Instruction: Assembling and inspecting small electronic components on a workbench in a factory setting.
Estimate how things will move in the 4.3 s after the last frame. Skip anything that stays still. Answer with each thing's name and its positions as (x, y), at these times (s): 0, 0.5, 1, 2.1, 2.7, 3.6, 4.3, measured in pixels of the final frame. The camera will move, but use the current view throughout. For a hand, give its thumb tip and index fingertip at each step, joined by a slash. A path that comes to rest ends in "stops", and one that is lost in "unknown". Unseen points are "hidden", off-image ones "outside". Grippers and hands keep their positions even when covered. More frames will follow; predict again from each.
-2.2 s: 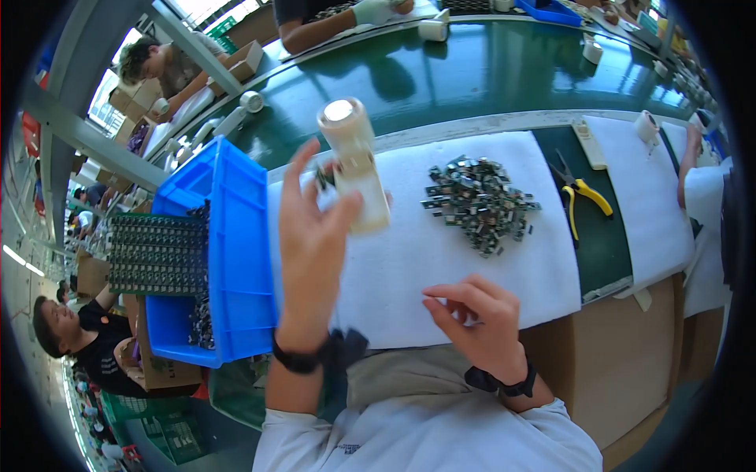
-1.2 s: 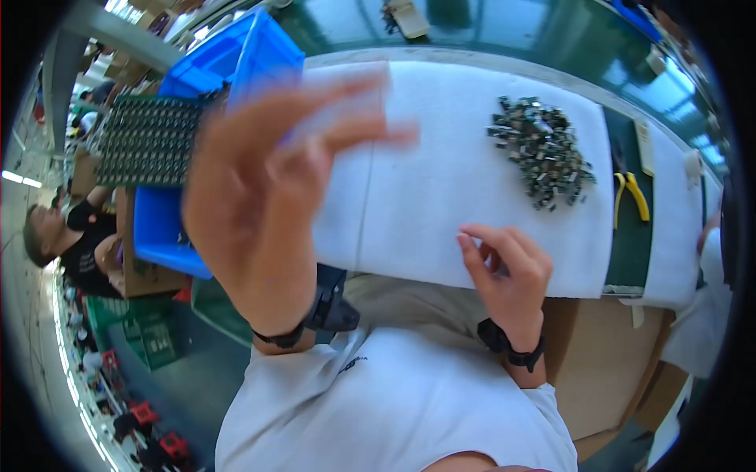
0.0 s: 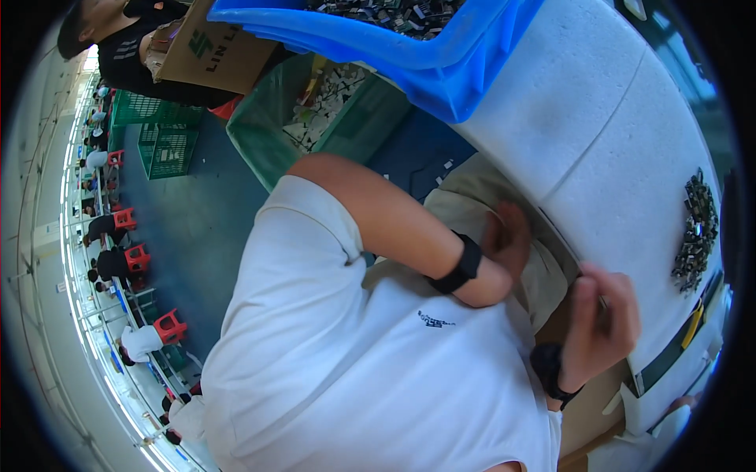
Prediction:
left hand: (483, 222)/(487, 214) (503, 264)/(505, 256) (499, 270)/(501, 259) (578, 315)/(576, 310) (562, 275)/(564, 273) (547, 130)/(557, 157) (552, 124)/(565, 148)
right hand: (585, 272)/(586, 263) (400, 185)/(359, 196) (595, 304)/(517, 274) (650, 302)/(625, 292) (638, 296)/(621, 288) (635, 276)/(629, 271) (639, 261)/(636, 255)

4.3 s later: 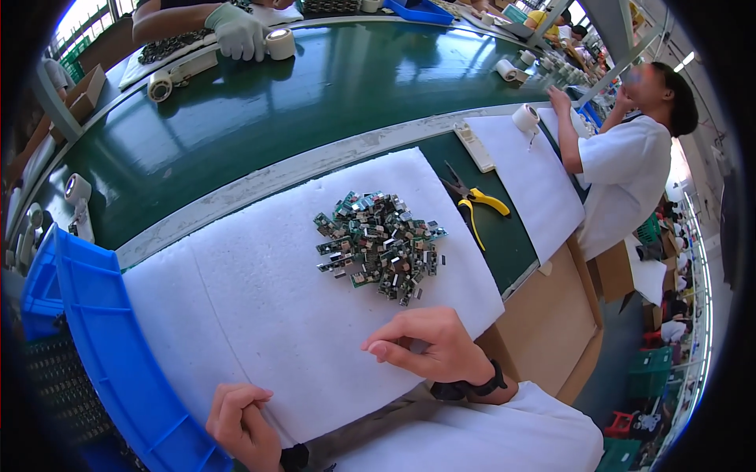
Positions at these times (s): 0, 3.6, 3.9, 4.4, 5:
small green circuit board: hidden hidden hidden (442, 249) (443, 264)
right hand: (376, 350)/(372, 346) (380, 349)/(376, 343) (446, 257)/(448, 244) (449, 258)/(449, 244) (454, 267)/(456, 250)

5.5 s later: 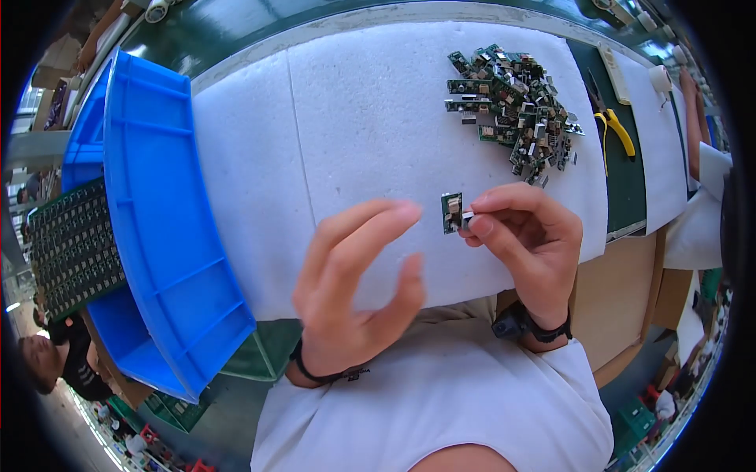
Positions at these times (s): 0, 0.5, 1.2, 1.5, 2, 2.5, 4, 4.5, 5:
small green circuit board: (454, 214) (456, 230) (445, 236) (444, 236) (444, 238) (445, 241) (448, 245) (453, 248) (454, 258)
left hand: (409, 255)/(402, 208) (432, 253)/(445, 206) (423, 254)/(434, 209) (423, 253)/(434, 211) (424, 253)/(433, 214) (426, 254)/(433, 217) (428, 254)/(436, 219) (429, 254)/(438, 223) (432, 268)/(432, 236)
right hand: (474, 234)/(474, 207) (483, 244)/(480, 218) (473, 252)/(468, 225) (472, 251)/(468, 226) (469, 252)/(468, 227) (462, 259)/(467, 233) (459, 260)/(467, 234) (462, 259)/(471, 236) (464, 273)/(476, 245)

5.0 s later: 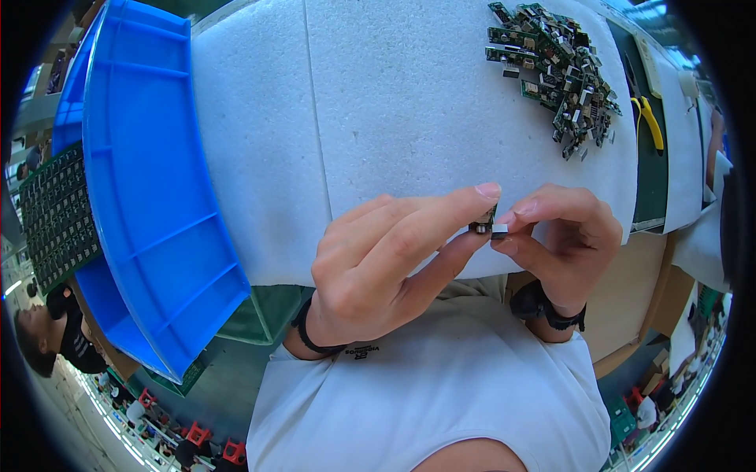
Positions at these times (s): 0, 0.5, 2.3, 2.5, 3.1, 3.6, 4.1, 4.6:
small green circuit board: (488, 222) (501, 233) (467, 232) (451, 230) (452, 238) (353, 193) (441, 262) (436, 341)
white handheld fan housing: hidden hidden outside hidden outside (439, 117) (448, 106) (442, 158)
left hand: (459, 232)/(470, 192) (462, 232)/(479, 200) (465, 258)/(475, 227) (462, 253)/(473, 226) (434, 254)/(442, 225) (375, 243)/(321, 199) (425, 272)/(406, 228) (430, 338)/(466, 339)

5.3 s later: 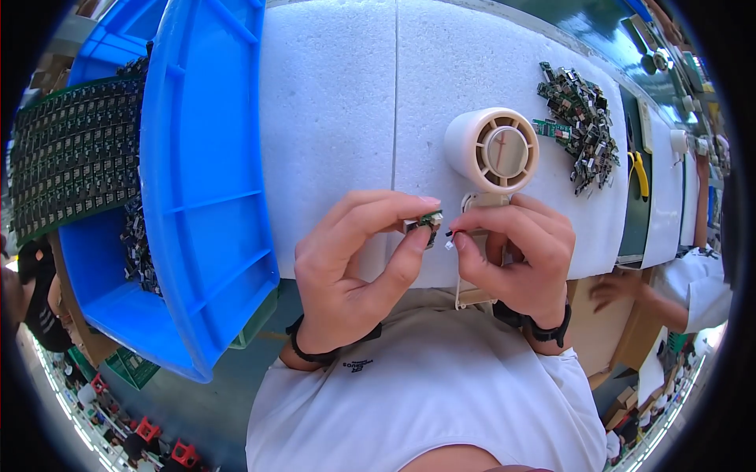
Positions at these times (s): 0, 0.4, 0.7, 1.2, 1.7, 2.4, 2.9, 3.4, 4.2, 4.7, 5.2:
small green circuit board: (426, 223) (461, 231) (463, 238) (466, 256) (462, 254) (458, 240) (457, 238) (465, 240) (463, 240) (451, 240) (463, 115)
white handheld fan housing: (488, 192) (494, 196) (493, 199) (493, 209) (486, 211) (488, 206) (482, 205) (482, 205) (486, 196) (484, 202) (504, 123)
left hand: (417, 237)/(420, 196) (434, 244)/(449, 212) (439, 248)/(455, 217) (434, 265)/(461, 241) (428, 263)/(458, 243) (434, 251)/(458, 221) (433, 246)/(450, 220) (433, 248)/(462, 224) (426, 251)/(450, 234) (421, 253)/(439, 237) (421, 241)/(430, 225)
right hand: (466, 238)/(465, 227) (475, 244)/(485, 229) (476, 249)/(487, 234) (477, 264)/(490, 244) (469, 262)/(479, 242) (473, 262)/(481, 239) (473, 252)/(482, 237) (477, 243)/(480, 233) (471, 247)/(476, 231) (502, 218)/(514, 152) (520, 84)/(481, 21)

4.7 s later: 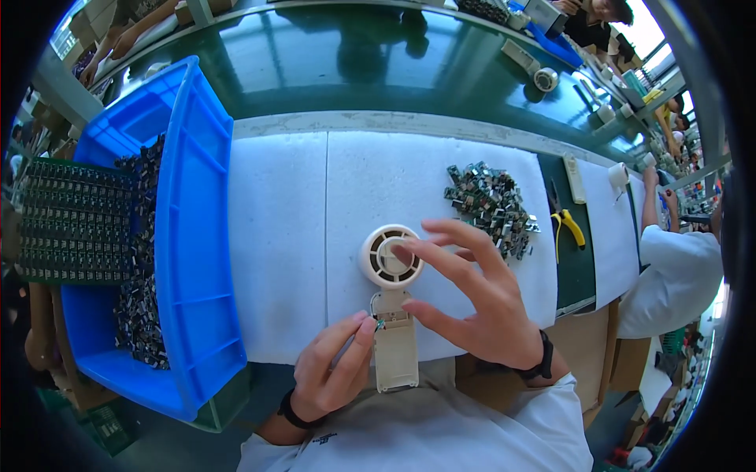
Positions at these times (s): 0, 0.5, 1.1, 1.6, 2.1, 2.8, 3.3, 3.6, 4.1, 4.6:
small green circuit board: (379, 324) (377, 227) hidden hidden hidden hidden hidden hidden hidden hidden
white handheld fan housing: (393, 293) (414, 226) (436, 69) (436, 69) (436, 69) (436, 69) (436, 69) hidden hidden hidden
small green circuit board: (450, 224) (450, 224) (450, 224) (381, 341) (356, 319) (343, 325) (345, 350) (361, 354) (388, 360) (339, 305)
white handheld fan housing: (532, 67) (532, 67) (532, 67) (532, 67) (504, 55) (499, 24) (405, 278) (391, 275) (401, 290) (398, 295)
left hand: (359, 337)/(366, 322) (356, 327)/(355, 314) (365, 325)/(374, 313) (393, 346)/(383, 313) (370, 322)/(358, 309) (357, 322)/(337, 317) (364, 346)/(340, 340) (387, 358)/(379, 352) (385, 363)/(373, 352) (349, 322)/(332, 292)
right hand: (416, 302)/(408, 253) (420, 193)/(389, 145) (462, 190)/(454, 155) (428, 334)/(401, 336) (512, 70)/(523, 53) (523, 43)/(525, 41) (447, 240)/(424, 210) (429, 288)/(410, 259) (401, 334)/(380, 317) (383, 324)/(374, 311)

